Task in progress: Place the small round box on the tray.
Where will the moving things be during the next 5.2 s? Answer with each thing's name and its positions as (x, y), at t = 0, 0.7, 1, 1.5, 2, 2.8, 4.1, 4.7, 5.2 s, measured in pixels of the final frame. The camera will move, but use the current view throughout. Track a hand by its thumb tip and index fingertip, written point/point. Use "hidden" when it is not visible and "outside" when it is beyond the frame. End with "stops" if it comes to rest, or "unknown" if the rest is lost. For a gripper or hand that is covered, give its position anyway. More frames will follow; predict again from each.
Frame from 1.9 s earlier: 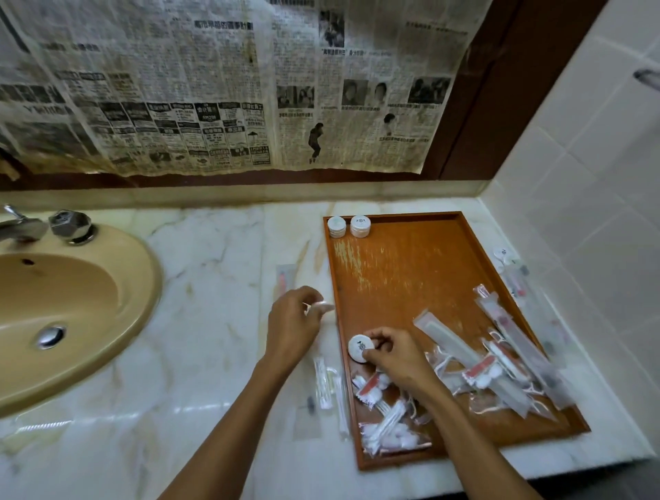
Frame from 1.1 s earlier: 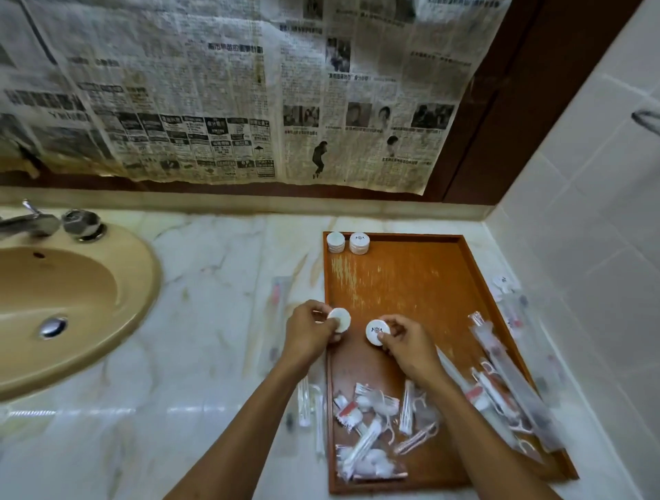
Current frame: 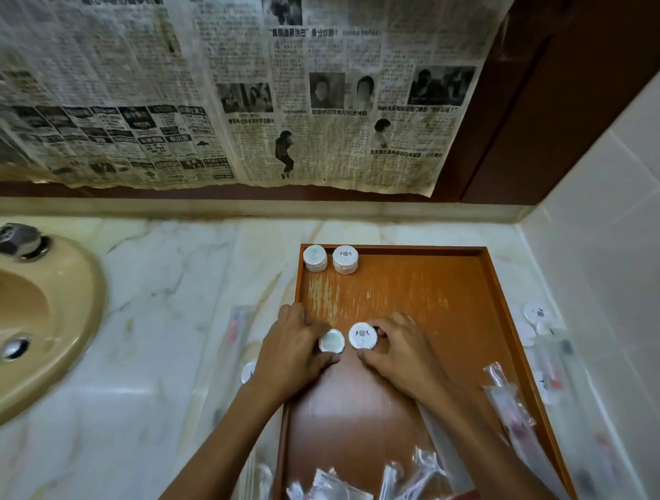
small round white box with pale green label: (331, 341) (316, 285) stops
small round white box with black logo: (362, 336) (344, 286) stops
small round white box with black logo: (249, 372) (249, 372) (249, 372) (249, 372) (249, 372) (249, 372) (249, 372) (249, 372) (272, 400)
left hand: (340, 356)/(328, 330) (319, 293)/(306, 285) (319, 291)/(309, 282) (315, 294)/(309, 283) (315, 294)/(310, 279) (313, 293)/(310, 279) (270, 317)/(276, 308) (241, 395)/(261, 374) (244, 487)/(242, 437)
right hand: (358, 347)/(363, 322) (345, 301)/(349, 279) (341, 301)/(351, 283) (341, 299)/(351, 283) (341, 297)/(352, 281) (343, 300)/(353, 281) (335, 323)/(342, 310) (296, 406)/(295, 387) (260, 420)/(270, 397)

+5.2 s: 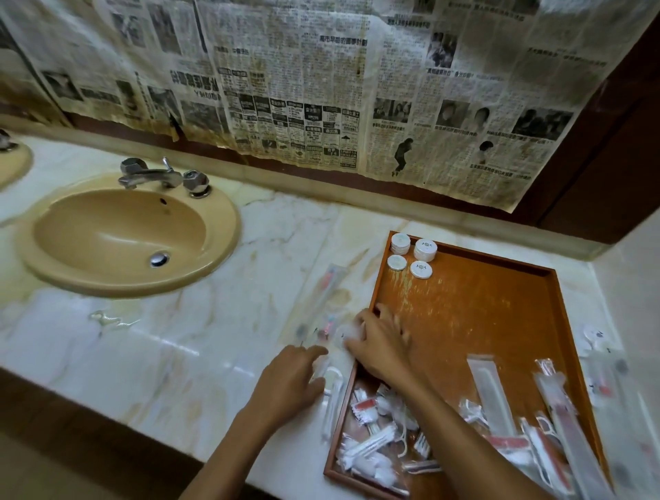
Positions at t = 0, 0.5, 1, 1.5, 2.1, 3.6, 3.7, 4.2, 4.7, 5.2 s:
small round white box with black logo: (350, 334) (375, 338) (391, 337) (408, 332) (422, 291) (417, 288) stops
small round white box with pale green label: (331, 379) (331, 379) (336, 381) (365, 329) (389, 263) (397, 261) stops
left hand: (328, 374)/(330, 343) (330, 376)/(333, 360) (345, 376)/(343, 370) (362, 331)/(366, 321) (386, 256)/(397, 250) (399, 266)/(397, 252) (399, 267)/(394, 254) (395, 271)/(393, 263) (405, 267)/(391, 255) (411, 271)/(397, 254)
right hand: (344, 337)/(353, 326) (383, 341)/(383, 331) (401, 345)/(398, 341) (423, 330)/(418, 321) (438, 272)/(435, 268) (432, 268)/(433, 262) (432, 268)/(433, 261) (435, 266)/(436, 265) (412, 273)/(428, 258) (411, 275)/(426, 263)

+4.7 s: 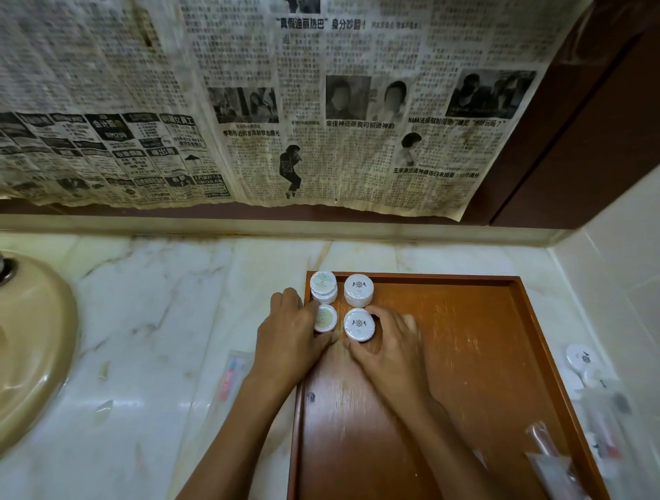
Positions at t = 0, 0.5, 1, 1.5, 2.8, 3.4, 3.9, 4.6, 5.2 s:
left hand: (336, 328)/(314, 312) (344, 334)/(323, 306) (338, 332)/(324, 304) (323, 291)/(312, 262) (313, 293)/(303, 274) (333, 328)/(320, 305) (328, 335)/(317, 305) (314, 467)/(312, 461) (507, 453)/(504, 444)
right hand: (346, 338)/(364, 308) (346, 338)/(363, 313) (344, 338)/(361, 314) (352, 337)/(362, 315) (354, 339)/(362, 315) (351, 337)/(362, 315) (352, 339)/(367, 311) (389, 479)/(390, 449) outside

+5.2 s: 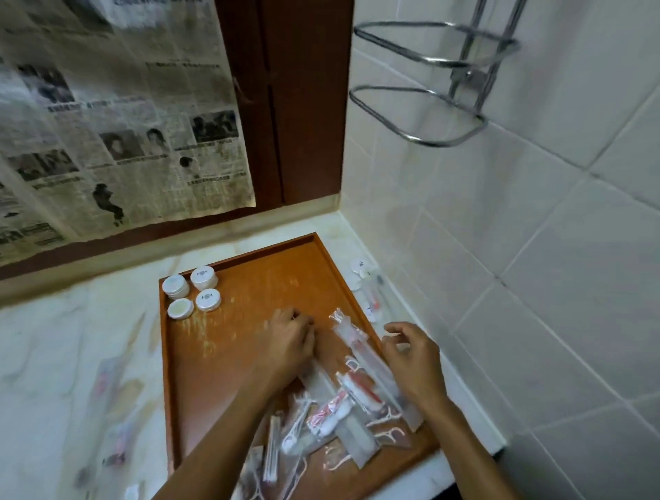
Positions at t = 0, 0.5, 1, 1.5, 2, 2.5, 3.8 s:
small round white box with pale green label: (367, 273) (367, 273) (367, 273) (370, 271) (332, 267) (246, 327) (177, 329)
small round white box with black logo: (372, 310) (372, 310) (372, 310) (373, 307) (377, 270) (290, 313) (214, 321)
left hand: (310, 326)/(313, 325) (353, 284)/(354, 279) (374, 302)/(361, 307) (372, 267)/(370, 252) (330, 266)/(335, 263) (241, 330)/(241, 318) (178, 333)/(174, 325)
right hand: (387, 335)/(384, 326) (400, 339)/(389, 314) (405, 322)/(399, 311) (370, 303)/(377, 294) (381, 269)/(385, 264) (296, 312)/(287, 298) (211, 331)/(210, 308)

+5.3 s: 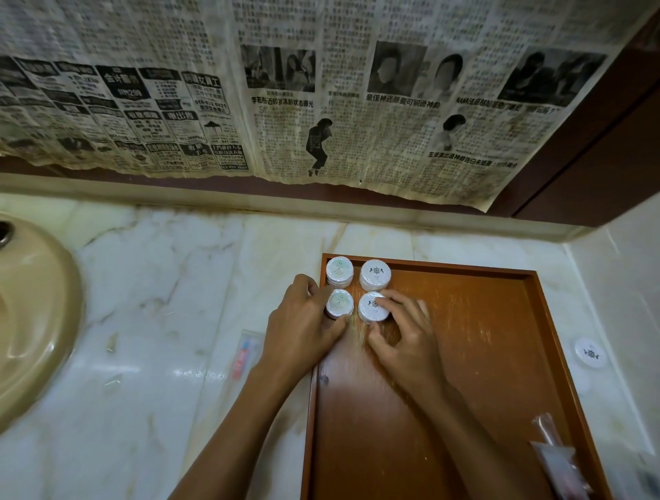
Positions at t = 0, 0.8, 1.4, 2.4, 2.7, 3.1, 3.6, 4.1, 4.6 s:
small round white box with black logo: (590, 353) (590, 353) (590, 353) (590, 353) (590, 353) (590, 353) (588, 351) (577, 343) (425, 367)
small round white box with pale green label: (580, 379) (580, 379) (580, 379) (580, 379) (580, 379) (584, 392) (589, 408) (626, 413) (458, 427)
left hand: (344, 313)/(335, 293) (346, 321)/(327, 300) (346, 320)/(333, 293) (327, 345)/(324, 337) (374, 374)/(369, 378) (511, 382)/(501, 375) (596, 349)/(589, 339) (599, 365)/(594, 343) (434, 387)/(430, 354)
right hand: (374, 323)/(375, 298) (373, 323)/(376, 298) (373, 323)/(374, 298) (394, 352)/(401, 329) (412, 400)/(411, 373) (614, 421)/(598, 400) (573, 428)/(593, 417) (657, 428)/(642, 413) (484, 426)/(467, 411)

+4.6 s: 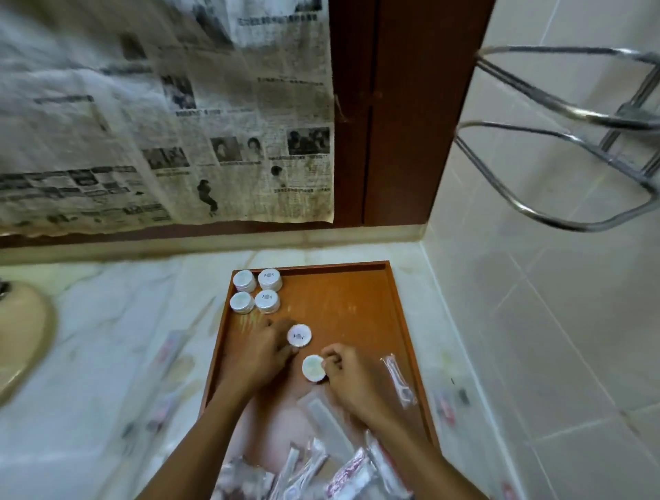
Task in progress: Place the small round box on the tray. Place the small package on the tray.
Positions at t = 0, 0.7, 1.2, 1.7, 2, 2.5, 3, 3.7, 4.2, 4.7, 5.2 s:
small round white box with black logo: (299, 335) (300, 341) (271, 315) (265, 295) stops
small round white box with pale green label: (315, 368) (266, 361) (220, 320) (234, 298) stops
small clear package with red strip: hidden (209, 499) hidden hidden hidden hidden hidden hidden hidden (207, 481) (225, 490)
small clear package of white cotton items: (247, 478) (247, 478) (247, 478) (247, 478) (247, 478) (247, 478) (247, 478) (247, 478) (247, 478) (244, 483) (277, 479)
left hand: (298, 343)/(296, 322) (265, 363)/(261, 363) (209, 325)/(217, 319) (227, 297)/(225, 295) (227, 297)/(225, 295) (240, 307)/(236, 282) (240, 306)/(238, 283) (234, 306)/(227, 282) (167, 354)/(169, 339) (198, 471)/(208, 453) outside
right hand: (327, 360)/(319, 354) (294, 348)/(296, 334) (275, 317)/(275, 312) (271, 295)/(272, 289) (266, 294)/(266, 290) (255, 309)/(267, 288) (260, 310)/(267, 291) (257, 311)/(266, 293) (236, 366)/(236, 350) (233, 467)/(230, 464) (270, 494)/(273, 495)

